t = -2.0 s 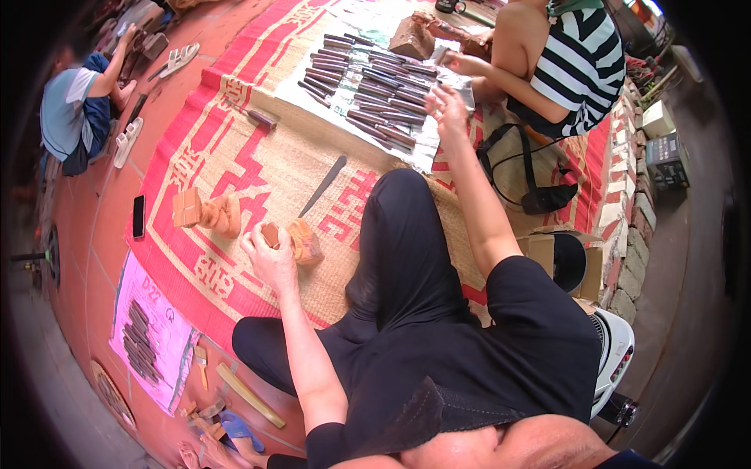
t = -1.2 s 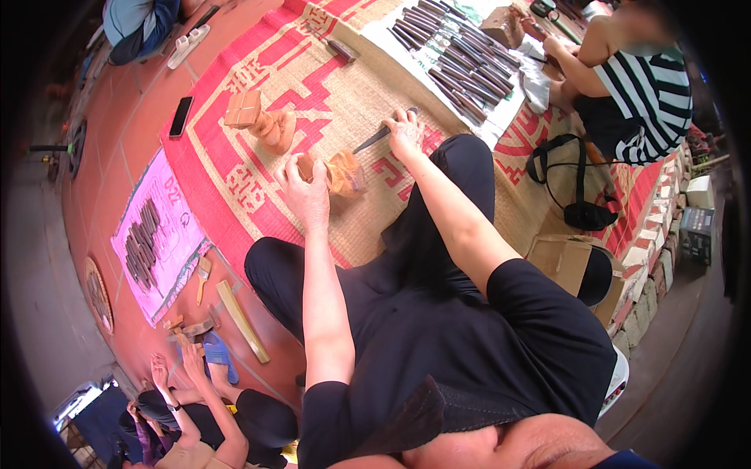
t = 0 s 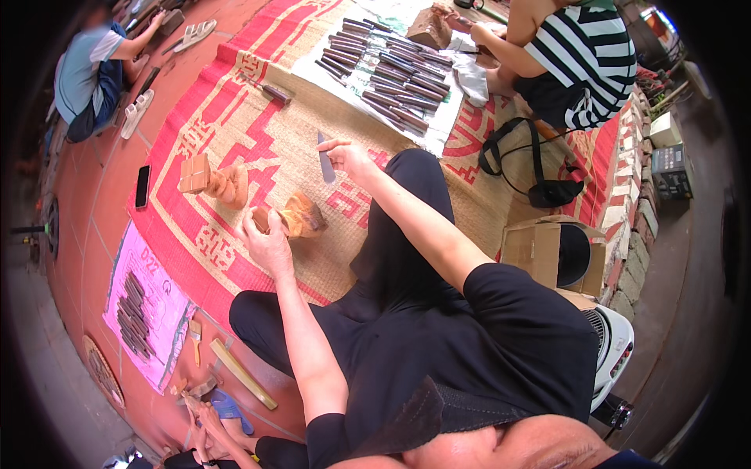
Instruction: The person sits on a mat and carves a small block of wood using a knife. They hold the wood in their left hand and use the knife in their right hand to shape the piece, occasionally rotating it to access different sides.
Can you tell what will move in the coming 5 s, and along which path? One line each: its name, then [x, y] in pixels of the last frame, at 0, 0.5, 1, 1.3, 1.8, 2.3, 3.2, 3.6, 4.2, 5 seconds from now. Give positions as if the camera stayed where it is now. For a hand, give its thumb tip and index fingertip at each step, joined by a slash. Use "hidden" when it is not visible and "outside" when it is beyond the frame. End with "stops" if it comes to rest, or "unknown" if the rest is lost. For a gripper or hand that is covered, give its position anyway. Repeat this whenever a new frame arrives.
flat dark metal carving knife: [325, 158] [343, 142] [314, 146] [333, 129] [338, 146] [329, 151] [331, 154] [329, 157] [312, 165] [305, 163]
right hand: [330, 154]/[319, 148] [331, 148]/[335, 145] [317, 165]/[320, 156] [319, 154]/[323, 152] [326, 166]/[330, 157] [320, 174]/[321, 166] [314, 178]/[317, 171] [313, 183]/[316, 182] [303, 201]/[300, 195] [301, 200]/[297, 193]

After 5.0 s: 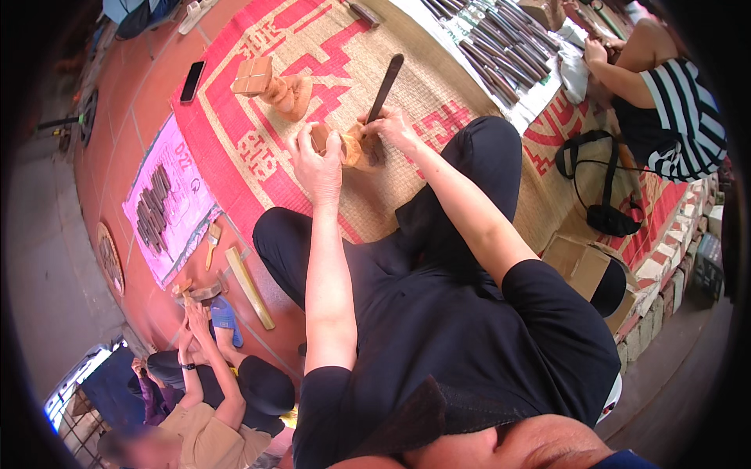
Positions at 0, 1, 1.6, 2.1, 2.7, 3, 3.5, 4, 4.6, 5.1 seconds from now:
flat dark metal carving knife: [383, 93] [378, 93] [391, 86] [398, 85] [376, 90] [398, 90] [404, 96] [406, 89] [384, 87] [382, 85]
left hand: [335, 133]/[316, 126] [329, 135]/[312, 127] [335, 133]/[317, 125] [334, 135]/[316, 127] [332, 134]/[316, 126] [329, 135]/[313, 127] [322, 136]/[307, 129] [310, 144]/[297, 136] [313, 144]/[299, 137] [319, 142]/[304, 134]
right hand: [365, 129]/[363, 121] [360, 130]/[358, 121] [365, 117]/[364, 111] [370, 112]/[370, 108] [361, 124]/[361, 120] [368, 115]/[371, 112] [375, 125]/[378, 120] [379, 109]/[382, 106] [365, 120]/[365, 116] [366, 119]/[366, 115]

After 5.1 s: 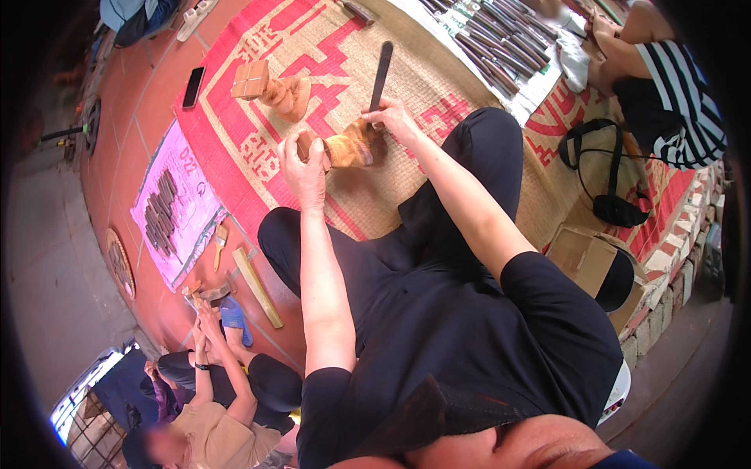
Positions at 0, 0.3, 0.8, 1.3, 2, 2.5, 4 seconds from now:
flat dark metal carving knife: [380, 82] [384, 85] [391, 87] [394, 85] [411, 84] [408, 81] [402, 90]
right hand: [366, 117]/[366, 113] [366, 120]/[365, 114] [367, 115]/[371, 114] [368, 113]/[372, 111] [380, 103]/[384, 101] [378, 105]/[380, 104] [373, 111]/[375, 111]

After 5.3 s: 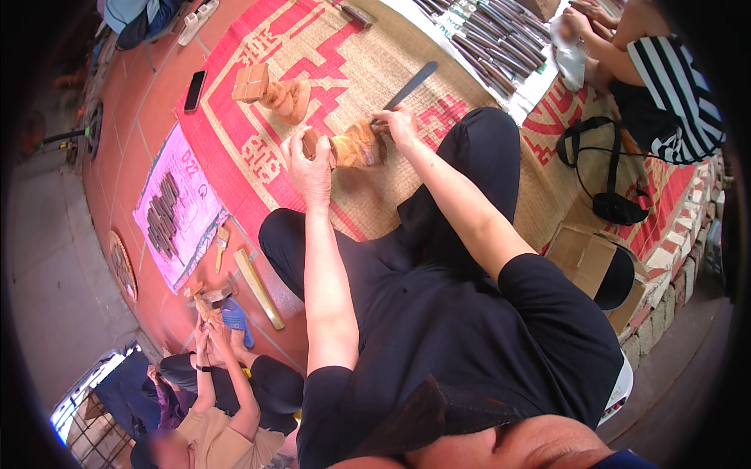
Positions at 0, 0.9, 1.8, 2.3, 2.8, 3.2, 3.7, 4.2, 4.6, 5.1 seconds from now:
flat dark metal carving knife: [405, 91] [407, 96] [408, 95] [410, 98] [417, 98] [419, 99] [410, 96] [406, 96] [405, 94] [399, 94]

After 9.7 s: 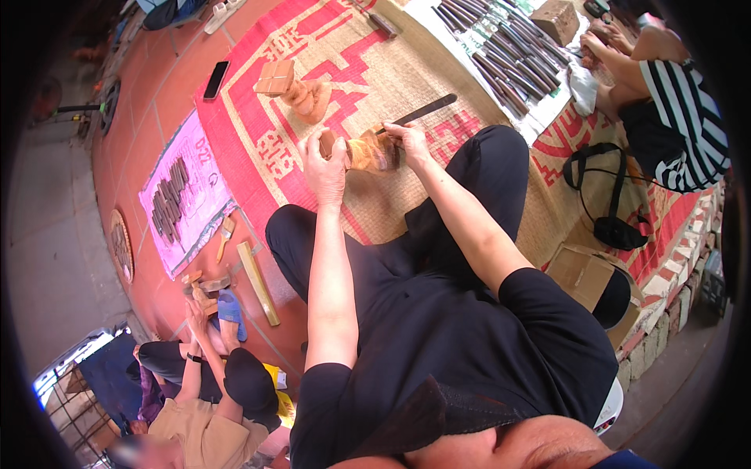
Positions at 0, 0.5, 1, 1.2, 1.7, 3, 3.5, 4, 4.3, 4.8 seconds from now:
flat dark metal carving knife: [418, 114] [425, 113] [417, 108] [425, 108] [400, 109] [397, 104] [400, 103] [407, 100] stops
right hand: [387, 124]/[388, 122] [389, 121]/[394, 122] [385, 124]/[386, 121] [388, 123]/[387, 119] [370, 137]/[375, 122] [371, 138]/[375, 126] [374, 134]/[376, 126] stops

